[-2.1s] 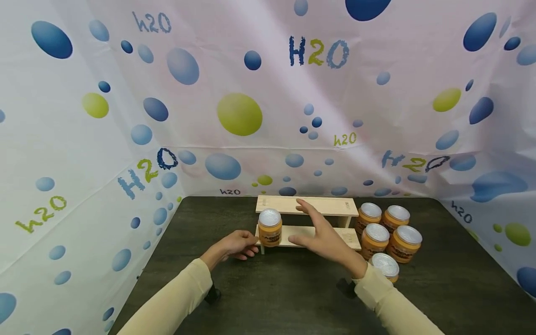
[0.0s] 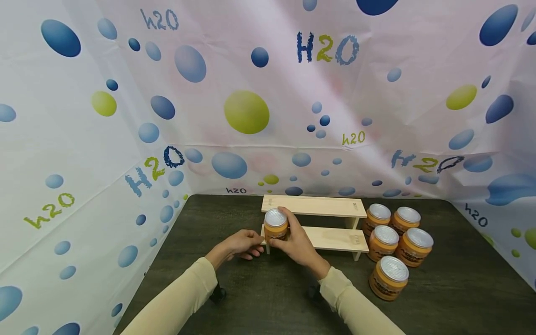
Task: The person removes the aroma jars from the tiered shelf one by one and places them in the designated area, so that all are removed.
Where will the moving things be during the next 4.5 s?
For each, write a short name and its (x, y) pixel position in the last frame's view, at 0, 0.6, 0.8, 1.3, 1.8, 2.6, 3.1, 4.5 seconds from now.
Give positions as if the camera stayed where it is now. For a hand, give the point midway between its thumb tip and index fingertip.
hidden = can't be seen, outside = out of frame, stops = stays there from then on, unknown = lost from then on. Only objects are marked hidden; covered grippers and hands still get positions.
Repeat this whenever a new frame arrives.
orange aroma jar with silver lid: (276, 227) (277, 223) (280, 219) (292, 212) (307, 210) (345, 209) (367, 213) (436, 244)
right hand: (273, 224) (275, 219) (278, 216) (288, 210) (304, 207) (343, 206) (365, 208) (438, 240)

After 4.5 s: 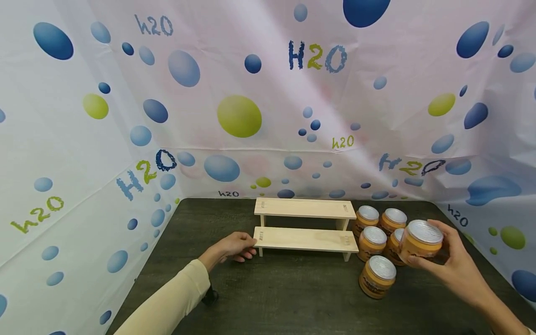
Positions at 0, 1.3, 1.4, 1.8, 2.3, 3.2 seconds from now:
orange aroma jar with silver lid: (420, 243) (420, 266) (420, 267) (417, 270) (415, 272) (413, 275)
right hand: (422, 239) (424, 263) (422, 263) (419, 266) (418, 267) (416, 270)

